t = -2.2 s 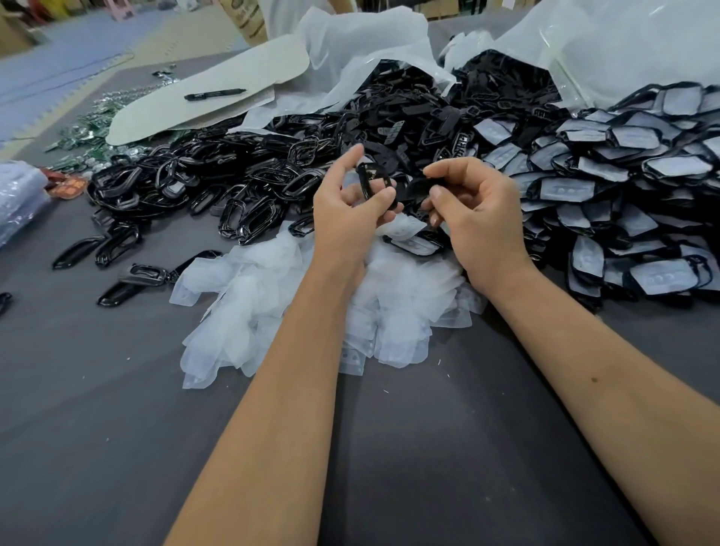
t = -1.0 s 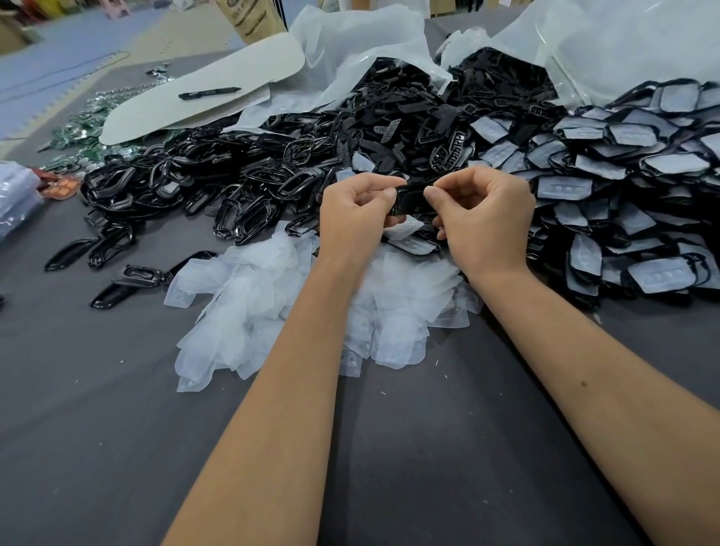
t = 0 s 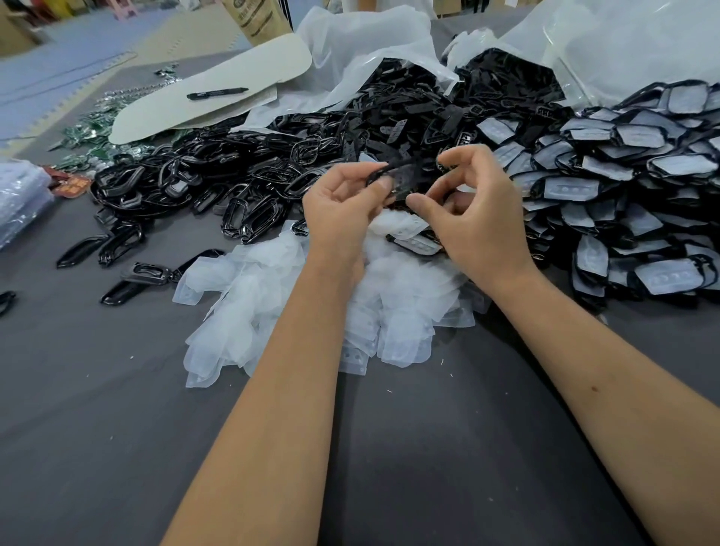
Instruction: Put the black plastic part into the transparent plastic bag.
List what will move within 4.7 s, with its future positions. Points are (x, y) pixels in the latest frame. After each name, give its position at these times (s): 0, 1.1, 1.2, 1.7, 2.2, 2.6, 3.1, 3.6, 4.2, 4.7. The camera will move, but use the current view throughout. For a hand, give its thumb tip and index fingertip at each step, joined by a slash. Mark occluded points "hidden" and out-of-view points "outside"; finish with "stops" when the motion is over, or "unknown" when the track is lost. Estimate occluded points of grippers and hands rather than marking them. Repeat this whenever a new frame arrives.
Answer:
black plastic buckle frame: (403, 180) (363, 165) (364, 164) (367, 161) (391, 181) (398, 182) (401, 185) (403, 187) (404, 192) (411, 199)
black plastic insert: (405, 180) (364, 165) (365, 164) (368, 161) (393, 181) (400, 182) (402, 185) hidden hidden hidden
small translucent plastic bag: hidden (422, 182) (417, 183) (425, 196) (432, 173) (437, 176) (429, 181) (416, 186) (414, 192) (414, 199)
left hand: (389, 192)/(384, 177) (363, 180)/(351, 170) (364, 181)/(352, 170) (366, 176)/(356, 167) (387, 190)/(378, 177) (387, 196)/(388, 176) (391, 197)/(390, 178) (388, 197)/(391, 180) (374, 179)/(398, 180) (398, 192)/(411, 185)
right hand: (411, 196)/(437, 168) (413, 190)/(423, 182) (409, 195)/(415, 176) (420, 169)/(453, 225) (433, 179)/(433, 185) (429, 185)/(433, 194) (438, 156)/(440, 194) (424, 179)/(432, 178) (428, 185)/(435, 176) (428, 186)/(441, 191)

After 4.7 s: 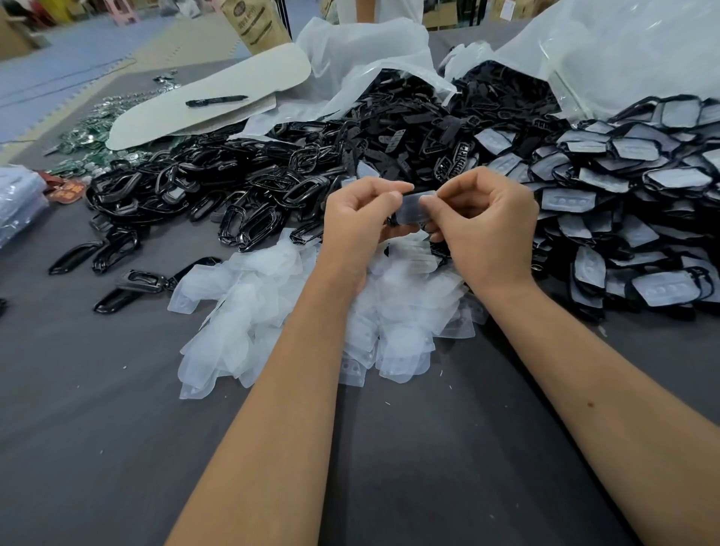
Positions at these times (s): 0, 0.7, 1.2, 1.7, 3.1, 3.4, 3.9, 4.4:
black plastic buckle frame: (409, 208) (414, 208) (414, 210) (415, 207) (414, 209) (413, 208) (414, 205) (404, 183)
small translucent plastic bag: (413, 208) (415, 208) (415, 210) (417, 207) (415, 209) (414, 208) (412, 206) (404, 183)
left hand: (397, 202)/(410, 195) (403, 209)/(408, 196) (409, 205)/(409, 195) (409, 197)/(411, 192) (410, 214)/(411, 198) (406, 211)/(409, 194) (398, 211)/(402, 195) (396, 191)/(403, 189)
right hand: (427, 196)/(439, 201) (431, 192)/(442, 204) (423, 202)/(434, 197) (431, 197)/(433, 200) (431, 202)/(422, 197) (431, 202)/(414, 201) (416, 197)/(425, 184) (423, 194)/(419, 193)

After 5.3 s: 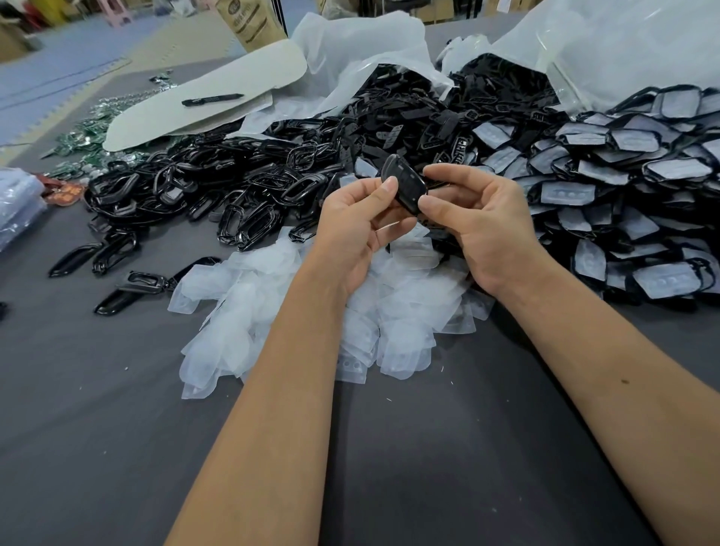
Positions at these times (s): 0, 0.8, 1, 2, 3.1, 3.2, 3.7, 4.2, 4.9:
black plastic buckle frame: (405, 184) (414, 195) (419, 190) (622, 143) (631, 142) stops
small translucent plastic bag: (405, 184) (414, 195) (418, 190) hidden (631, 142) stops
black plastic buckle frame: hidden hidden hidden hidden hidden hidden (283, 205) (262, 197) (316, 180)
left hand: (393, 189)/(402, 195) (401, 189)/(413, 195) (405, 185)/(414, 187) (579, 149)/(609, 138) (267, 229)/(279, 203) (278, 222)/(287, 205) (271, 211)/(277, 203) (258, 199)/(268, 197) (303, 184)/(312, 183)
right hand: (420, 204)/(428, 174) (427, 202)/(426, 184) (433, 197)/(429, 183) (636, 154)/(605, 146) (343, 234)/(323, 217) (332, 235)/(318, 210) (325, 266)/(325, 232) (302, 252)/(303, 226) (366, 175)/(364, 178)

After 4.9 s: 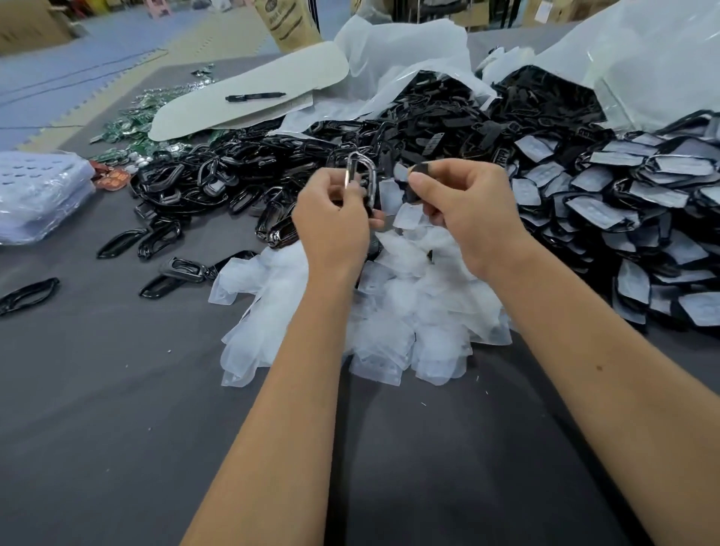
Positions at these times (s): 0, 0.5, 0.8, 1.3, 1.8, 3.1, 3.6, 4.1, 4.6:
black plastic buckle frame: (360, 182) (410, 212) (406, 217) (410, 193) (416, 188) (442, 202) (443, 205) (405, 192) (410, 197)
black plastic insert: (416, 184) (444, 205) (464, 200) (444, 205) (444, 205) (443, 206) (442, 209) (406, 192) (411, 198)
left hand: (347, 186)/(356, 186) (397, 203)/(414, 186) (393, 199)/(402, 191) (417, 215)/(404, 190) (416, 210)/(409, 192) (423, 212)/(427, 200) (433, 215)/(433, 202) (398, 207)/(394, 200) (404, 209)/(396, 202)
right hand: (411, 181)/(409, 184) (439, 220)/(445, 205) (451, 217)/(481, 222) (447, 205)/(464, 207) (441, 218)/(449, 202) (450, 206)/(471, 194) (450, 206)/(463, 207) (409, 245)/(438, 246) (437, 194)/(450, 219)

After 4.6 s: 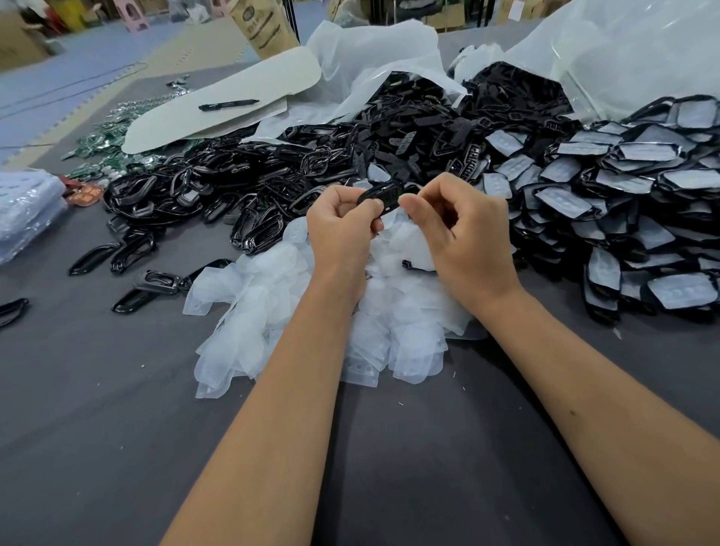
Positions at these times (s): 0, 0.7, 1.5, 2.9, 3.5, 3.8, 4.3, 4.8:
black plastic buckle frame: (382, 197) (370, 188) (385, 193) (405, 210) (413, 206) stops
black plastic insert: (384, 197) (372, 188) (386, 193) hidden hidden hidden hidden hidden
small translucent plastic bag: hidden (432, 244) (429, 204) (409, 210) (414, 206) stops
left hand: (377, 209)/(368, 202) (366, 203)/(364, 185) (377, 208)/(382, 182) (386, 216)/(414, 190) (405, 209)/(412, 191) (402, 210)/(413, 192) (402, 209)/(416, 189) (410, 213)/(416, 194)
right hand: (405, 192)/(421, 217) (448, 167)/(424, 201) (426, 205)/(431, 206) (426, 195)/(431, 203) (435, 190)/(440, 201) (428, 197)/(447, 201) (431, 198)/(437, 200) (440, 194)/(439, 206)

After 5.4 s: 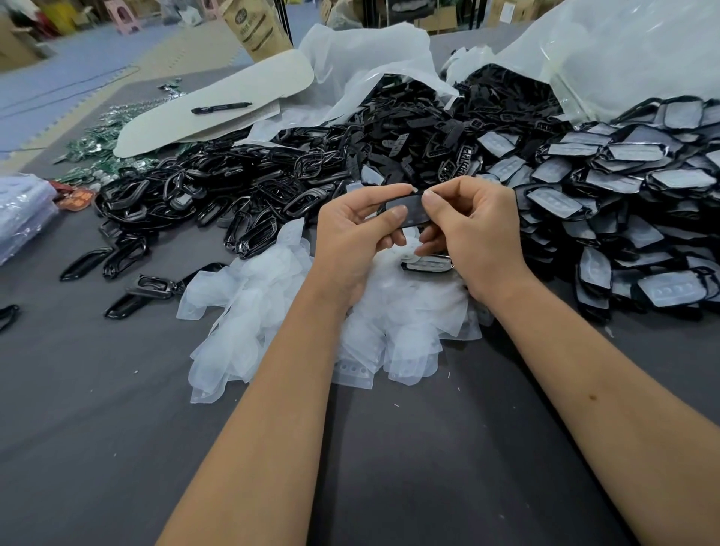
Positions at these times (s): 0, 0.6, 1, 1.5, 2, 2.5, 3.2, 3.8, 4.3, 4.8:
black plastic buckle frame: (406, 211) (395, 204) (398, 186) (399, 185) (401, 188) (411, 207) (416, 202) (407, 204) (412, 204) (414, 207)
small translucent plastic bag: (407, 211) (387, 207) (398, 186) (399, 185) (401, 188) (409, 206) (416, 202) (407, 204) (412, 204) (414, 207)
left hand: (401, 216)/(407, 193) (371, 204)/(385, 199) (385, 193)/(395, 194) (394, 198)/(398, 194) (396, 200)/(404, 193) (396, 198)/(407, 204) (399, 207)/(382, 196) (392, 198)/(387, 206) (396, 199)/(390, 208) (402, 207)/(393, 214)
right hand: (428, 197)/(425, 207) (396, 217)/(398, 203) (421, 189)/(410, 199) (421, 206)/(421, 185) (410, 210)/(414, 199) (430, 205)/(426, 202) (437, 194)/(433, 195) (424, 201)/(422, 200) (428, 199)/(428, 199) (423, 205)/(425, 204)

